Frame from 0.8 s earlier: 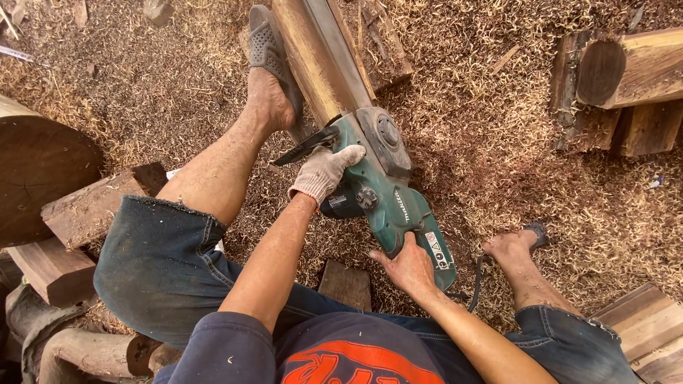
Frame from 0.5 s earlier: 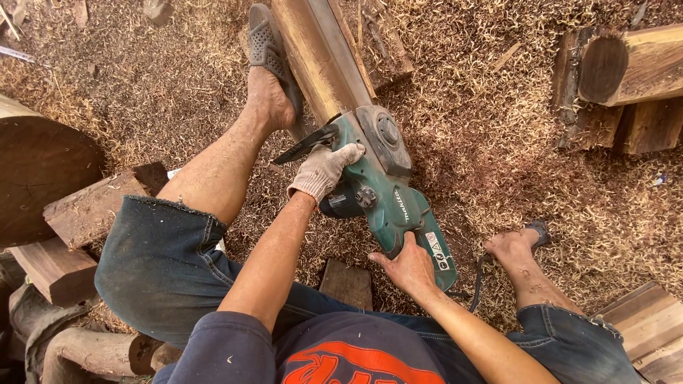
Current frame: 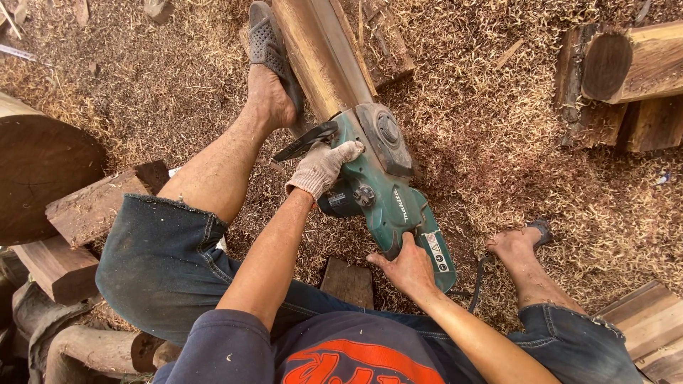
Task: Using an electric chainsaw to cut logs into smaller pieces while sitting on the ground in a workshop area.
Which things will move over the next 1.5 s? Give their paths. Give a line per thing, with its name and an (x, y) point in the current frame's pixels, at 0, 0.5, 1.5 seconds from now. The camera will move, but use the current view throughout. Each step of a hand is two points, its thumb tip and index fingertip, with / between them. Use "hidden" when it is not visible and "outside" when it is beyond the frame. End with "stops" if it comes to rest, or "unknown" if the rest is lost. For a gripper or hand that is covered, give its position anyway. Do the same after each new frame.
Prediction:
right hand: (367, 258)/(398, 248) (367, 260)/(397, 248) (383, 251)/(402, 240)

